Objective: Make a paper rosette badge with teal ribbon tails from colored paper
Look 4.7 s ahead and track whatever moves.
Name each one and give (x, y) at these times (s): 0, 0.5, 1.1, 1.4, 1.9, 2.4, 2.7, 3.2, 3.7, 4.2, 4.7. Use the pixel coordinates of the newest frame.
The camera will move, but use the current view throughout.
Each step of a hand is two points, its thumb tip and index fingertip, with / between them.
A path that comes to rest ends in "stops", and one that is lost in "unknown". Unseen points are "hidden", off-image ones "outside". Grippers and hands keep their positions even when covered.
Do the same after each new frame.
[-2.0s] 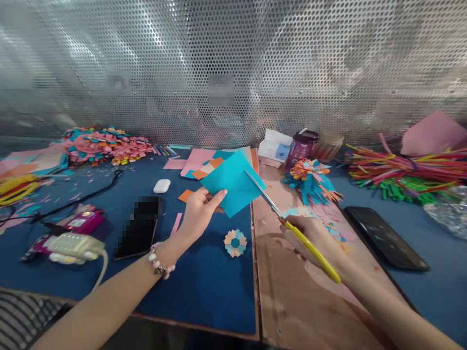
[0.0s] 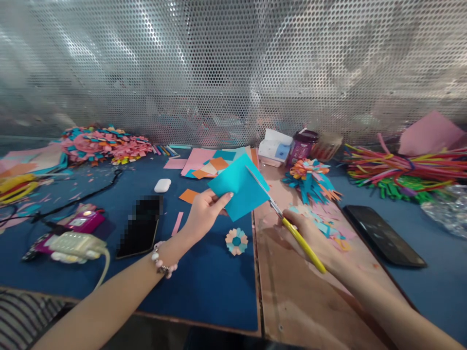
yellow and red handled scissors: (282, 217) (281, 215) (282, 217) (280, 215) (280, 215) (292, 203) (293, 206) (301, 198) (301, 197) (295, 206) (283, 215)
teal paper sheet: (239, 187) (241, 191) (243, 193) (241, 191) (245, 196) (219, 185) (218, 192) stops
teal paper ribbon strip: hidden hidden hidden hidden (264, 178) (260, 210) (260, 210) (263, 207) (272, 225) (270, 225) (240, 208)
left hand: (234, 194)/(233, 197) (235, 198)/(235, 200) (237, 198)/(234, 207) (235, 197)/(236, 201) (239, 201)/(237, 204) (216, 187)/(212, 188) (255, 203)/(252, 186) (268, 204)/(272, 193) (280, 224)/(287, 192) (268, 226)/(270, 232) (244, 212)/(238, 215)
right hand: (275, 226)/(286, 232) (275, 226)/(284, 230) (275, 224)/(287, 232) (273, 227)/(284, 230) (274, 223)/(283, 229) (284, 209)/(291, 226) (287, 208)/(291, 224) (290, 204)/(296, 216) (282, 214)/(296, 222) (278, 220)/(284, 220) (277, 230)/(284, 225)

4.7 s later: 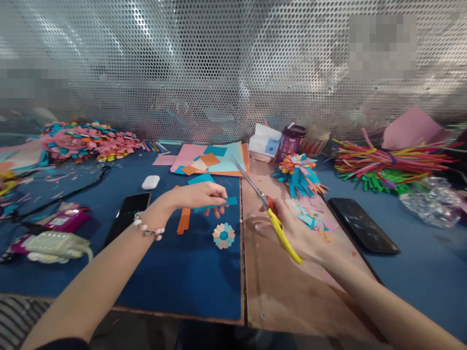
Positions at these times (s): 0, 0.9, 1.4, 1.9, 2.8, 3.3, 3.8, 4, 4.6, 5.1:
yellow and red handled scissors: (268, 208) (272, 228) (271, 228) (271, 229) (272, 209) (288, 202) (272, 212) (272, 212) (269, 220) (268, 220)
teal paper ribbon strip: (225, 202) (213, 198) (214, 200) (213, 201) (244, 225) (246, 201) (212, 173) (206, 169) (209, 174) (208, 174)
left hand: (230, 206)/(225, 209) (217, 200)/(212, 202) (219, 202)/(215, 203) (219, 201)/(215, 203) (245, 224)/(246, 211) (254, 211)/(253, 215) (222, 176)/(219, 177) (218, 173)/(216, 173) (224, 177)/(224, 175) (225, 179)/(224, 178)
right hand: (261, 223)/(269, 218) (272, 235)/(276, 241) (270, 235)/(277, 241) (269, 235)/(276, 242) (251, 223)/(259, 228) (260, 209)/(269, 222) (265, 228)/(264, 222) (263, 215)/(270, 226) (260, 225)/(267, 234) (259, 227)/(262, 233)

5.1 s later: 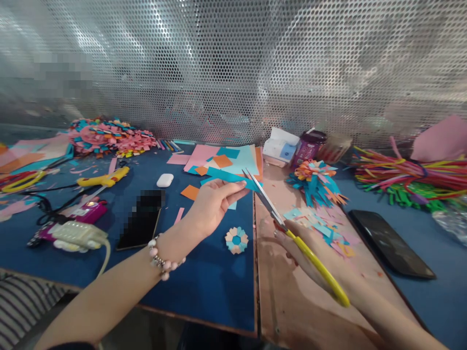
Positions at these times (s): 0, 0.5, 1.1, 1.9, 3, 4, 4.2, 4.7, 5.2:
yellow and red handled scissors: (285, 228) (286, 229) (284, 229) (284, 229) (284, 230) (284, 222) (285, 219) (286, 222) (288, 227)
teal paper ribbon strip: (232, 178) (232, 178) (233, 179) (232, 179) (233, 179) (218, 162) (222, 166) (227, 173) (226, 176)
left hand: (246, 183)/(244, 182) (245, 183)/(245, 182) (246, 184)/(245, 182) (245, 184)/(246, 181) (246, 184)/(246, 180) (224, 163)/(227, 168) (229, 167)/(232, 169) (234, 172)/(233, 168) (236, 175)/(236, 174)
right hand: (276, 235)/(279, 241) (277, 234)/(280, 244) (277, 236)/(283, 243) (275, 235)/(281, 243) (275, 235)/(283, 242) (273, 235)/(276, 234) (276, 233)/(276, 231) (276, 230)/(277, 234) (276, 232)/(278, 241)

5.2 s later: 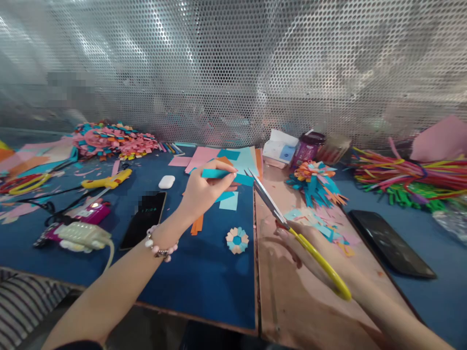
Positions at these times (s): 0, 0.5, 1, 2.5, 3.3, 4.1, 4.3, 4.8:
yellow and red handled scissors: (287, 227) (287, 230) (287, 231) (284, 231) (284, 231) (287, 217) stops
teal paper ribbon strip: (227, 177) (229, 180) (229, 180) (230, 181) (230, 181) (219, 177) (207, 182) (205, 252)
left hand: (236, 176)/(237, 175) (240, 181)/(235, 158) (241, 182)/(234, 156) (241, 184)/(238, 166) (241, 183)/(238, 169) (229, 177)/(226, 176) (215, 183)/(215, 185) (211, 249)/(212, 229)
right hand: (276, 231)/(278, 241) (275, 233)/(278, 244) (274, 235)/(274, 241) (276, 237)/(284, 251) (278, 236)/(285, 251) (280, 230)/(285, 232) stops

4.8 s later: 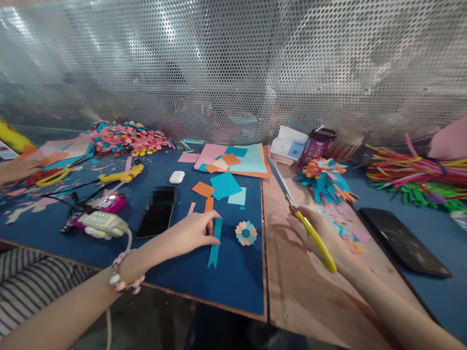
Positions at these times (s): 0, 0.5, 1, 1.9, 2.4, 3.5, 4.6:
yellow and red handled scissors: (295, 210) (296, 211) (297, 214) (306, 204) hidden (292, 211) (291, 210)
teal paper sheet: (225, 186) (226, 186) (228, 181) (274, 213) (248, 168) (247, 159) (249, 160)
left hand: (221, 241)/(221, 222) (226, 187)/(219, 177) (221, 173)/(224, 165) (266, 202)/(268, 198) (243, 178)/(232, 187) (242, 173)/(240, 175) (244, 176)/(241, 178)
right hand: (286, 217)/(296, 227) (286, 216)/(295, 225) (286, 217)/(294, 225) (284, 210)/(291, 214) unknown

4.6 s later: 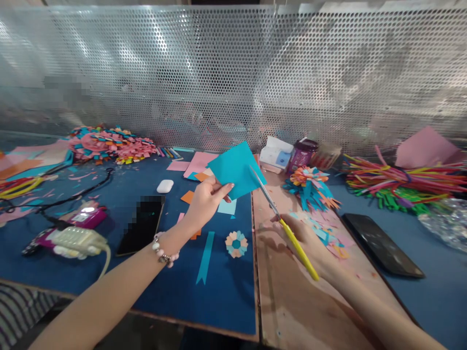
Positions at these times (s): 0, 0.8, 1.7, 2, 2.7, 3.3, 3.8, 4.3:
yellow and red handled scissors: (279, 219) (279, 218) (278, 220) (278, 224) (276, 231) stops
teal paper sheet: (237, 170) (238, 170) (236, 170) (235, 172) (231, 177) (228, 181) stops
right hand: (272, 225)/(272, 228) (271, 225)/(275, 233) (271, 226)/(277, 236) (269, 230)/(270, 235) (267, 238)/(271, 241) (267, 238)/(272, 241) (268, 239)/(275, 245) (269, 240)/(276, 247)

